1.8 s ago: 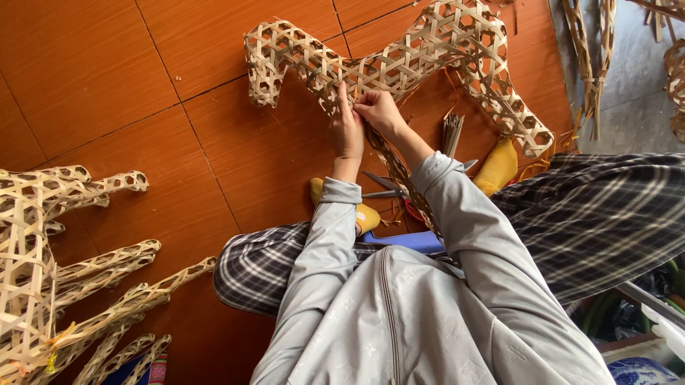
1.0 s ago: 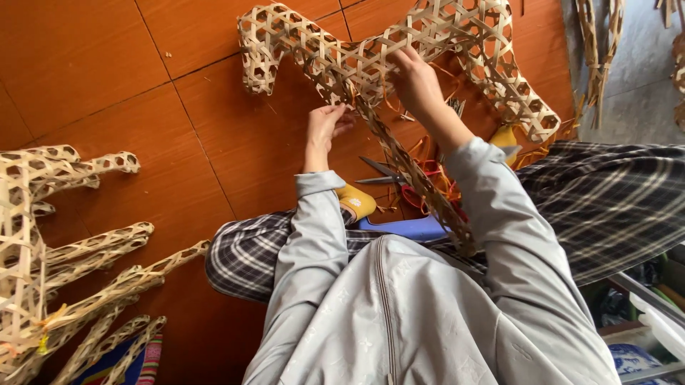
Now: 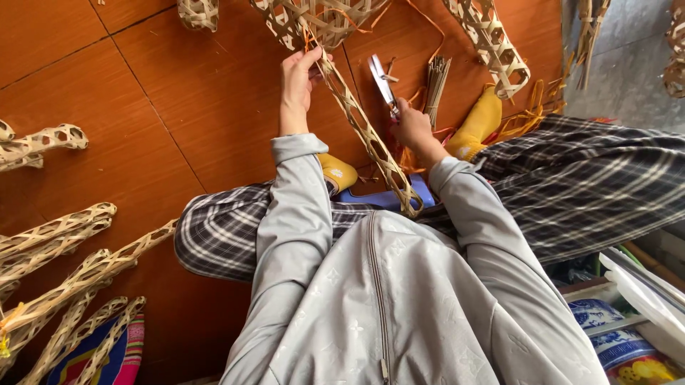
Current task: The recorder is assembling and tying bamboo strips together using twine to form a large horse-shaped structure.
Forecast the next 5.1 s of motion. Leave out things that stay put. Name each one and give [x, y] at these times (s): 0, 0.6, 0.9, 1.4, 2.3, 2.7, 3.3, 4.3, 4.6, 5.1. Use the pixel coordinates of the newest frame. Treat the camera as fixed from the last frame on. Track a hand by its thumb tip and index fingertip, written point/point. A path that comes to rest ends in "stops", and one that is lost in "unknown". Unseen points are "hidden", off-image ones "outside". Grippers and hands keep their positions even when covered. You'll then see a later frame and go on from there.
woven bamboo horse frame: [337, 13] [358, 26] [365, 27] [371, 28] [361, 44] [357, 26] outside outside outside outside
red-handled scissors: [392, 105] [400, 131] [375, 123] [355, 115] [352, 229] stops
length of orange twine: [430, 24] [430, 24] [430, 24] [430, 24] [416, 92] [407, 92] outside [284, 34] [287, 2] outside
left hand: [317, 48]/[323, 49] [322, 53]/[316, 54] [332, 53]/[326, 57] [335, 50]/[332, 54] [292, 42]/[281, 39] [261, 8]/[265, 21] outside [216, 16]/[214, 6] [222, 12]/outside [228, 18]/[221, 5]
right hand: [394, 123]/[395, 105] [408, 149]/[409, 128] [376, 136]/[392, 114] [355, 115]/[371, 106] [422, 107]/[418, 116] [419, 113]/[417, 112] [297, 53]/[283, 28] [298, 89]/[274, 54] [281, 52]/[273, 48] [219, 15]/outside

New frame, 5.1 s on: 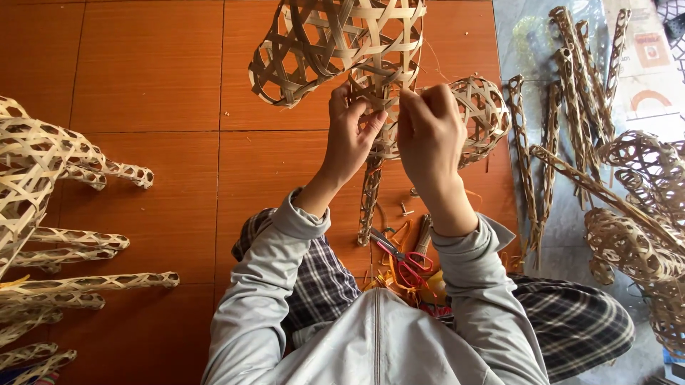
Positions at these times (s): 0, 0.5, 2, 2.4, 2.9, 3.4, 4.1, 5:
woven bamboo horse frame: [401, 96] [418, 107] [416, 104] [414, 109] [412, 109] [411, 110] [414, 110] [405, 111]
length of orange twine: [392, 107] [388, 112] [376, 134] [382, 139] [370, 145] [352, 162] [376, 135] [440, 138]
left hand: [386, 113]/[381, 108] [387, 118]/[387, 105] [388, 130]/[383, 126] [382, 136]/[378, 134] [369, 130]/[372, 121] [385, 139]/[379, 143] [374, 119]/[371, 118] [373, 126]/[376, 119]
right hand: [404, 104]/[404, 95] [395, 115]/[394, 113] [394, 125]/[392, 113] [392, 141]/[390, 129] [386, 128]/[386, 123] [400, 121]/[403, 122] [378, 130]/[387, 125] [384, 128]/[384, 117]

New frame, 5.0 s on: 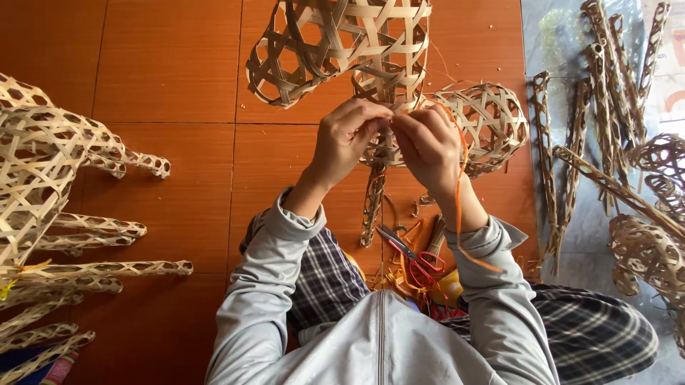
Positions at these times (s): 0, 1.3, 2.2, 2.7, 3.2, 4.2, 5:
woven bamboo horse frame: [420, 105] [409, 106] [413, 119] [402, 120] [413, 115] [398, 111] [439, 113]
red-handled scissors: [413, 257] [413, 257] [409, 225] [412, 247] [418, 245] [411, 135] [495, 96]
length of orange twine: [455, 134] [379, 114] [356, 141] [363, 134] [357, 134] [358, 146] [410, 165]
left hand: [385, 119]/[389, 113] [372, 126]/[365, 127] [365, 97]/[353, 102] [355, 99]/[348, 104] [355, 94]/[343, 99] [363, 116]/[354, 114] [425, 149]/[414, 146]
right hand: [397, 122]/[397, 110] [394, 111]/[398, 103] [405, 215]/[404, 219] [412, 259]/[416, 257] [426, 249]/[428, 246] [392, 155]/[419, 134] [465, 121]/[495, 110]

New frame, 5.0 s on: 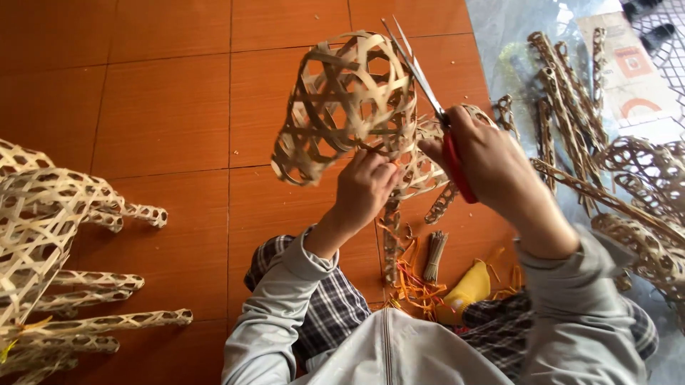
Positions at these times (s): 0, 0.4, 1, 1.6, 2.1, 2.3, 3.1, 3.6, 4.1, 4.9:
woven bamboo horse frame: [407, 139] [462, 147] [445, 143] [434, 151] [439, 147] [440, 147] [428, 118] [418, 129] [417, 138] [435, 158]
red-handled scissors: [444, 120] [570, 144] [477, 212] [459, 196] [433, 161] [431, 163] [419, 149] [412, 154] [430, 158] [398, 140]
length of orange twine: [390, 187] [395, 172] [402, 152] [387, 158] [389, 172] [391, 185] hidden hidden hidden hidden
left hand: [401, 172]/[390, 170] [457, 178]/[454, 173] [408, 138]/[402, 138] [392, 144]/[385, 149] [397, 149]/[394, 151] [401, 156]/[396, 156] [407, 165]/[405, 156] [329, 115]/[343, 119] [337, 121]/[344, 118] [351, 131]/[358, 127]
right hand: [427, 143]/[451, 130] [536, 160]/[556, 161] [475, 227]/[463, 221] [459, 210]/[443, 215] [432, 169]/[411, 181] [424, 176]/[417, 179] [415, 165]/[416, 146] [410, 175]/[427, 156] [438, 183]/[450, 166] [393, 161]/[406, 148]

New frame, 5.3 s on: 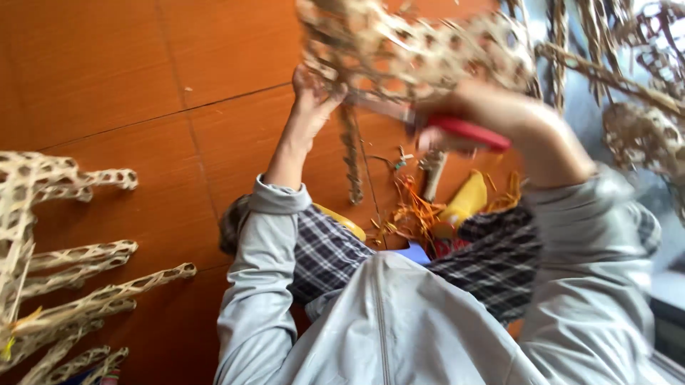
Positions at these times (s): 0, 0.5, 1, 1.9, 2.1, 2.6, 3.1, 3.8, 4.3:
woven bamboo horse frame: [412, 59] [324, 87] [350, 86] [380, 80] [380, 84] [370, 84] outside [446, 14] [410, 36]
red-handled scissors: [417, 120] [399, 197] [424, 142] stops
woven bamboo leg tube: hidden hidden hidden hidden outside [244, 159] [223, 150] [283, 144] [311, 130]
left hand: [338, 85]/[307, 65] [303, 117]/[299, 114] [322, 124]/[315, 125] [318, 118]/[314, 99] [327, 87]/[325, 64] [100, 114]/[85, 85] [87, 106]/[85, 62] [374, 106]/[375, 84] [357, 101]/[350, 84]
right hand: [415, 150]/[416, 140] [395, 206]/[393, 201] [492, 122]/[500, 125] [654, 63]/[653, 57] outside [327, 128]/[335, 128] [411, 32]/[413, 27] [467, 86]/[470, 66] [415, 112]/[420, 87]

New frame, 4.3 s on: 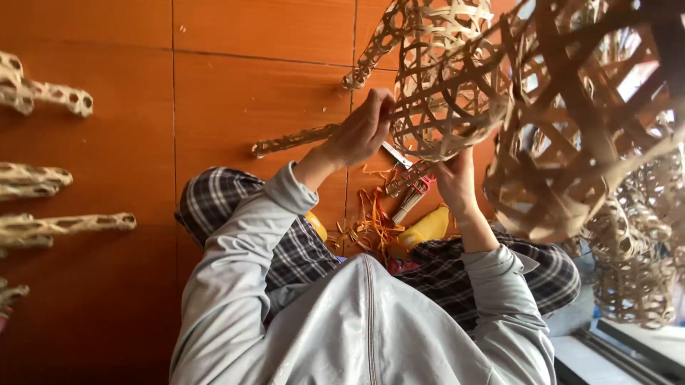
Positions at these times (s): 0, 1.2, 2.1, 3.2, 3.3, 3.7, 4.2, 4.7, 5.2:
woven bamboo horse frame: [449, 80] [475, 83] [457, 99] [456, 110] [455, 110] [457, 100] [441, 153] [440, 149] [436, 136]
woven bamboo leg tube: [334, 130] [331, 114] [323, 140] [379, 152] [378, 150] [386, 139] [375, 119] [369, 117] [363, 116]
left hand: [389, 121]/[389, 103] [443, 133]/[439, 110] [419, 120]/[382, 138] [414, 131]/[412, 149] [413, 132]/[399, 152] [414, 123]/[411, 130] [384, 81]/[396, 97] [389, 85]/[399, 89] [379, 69]/[397, 75]
right hand: [433, 152]/[445, 131] [443, 161]/[448, 140] [491, 149]/[517, 110] [498, 155]/[524, 104] [493, 156]/[521, 106] [475, 147]/[510, 106] [450, 167]/[463, 139] [455, 191]/[458, 165] [435, 138]/[432, 119]

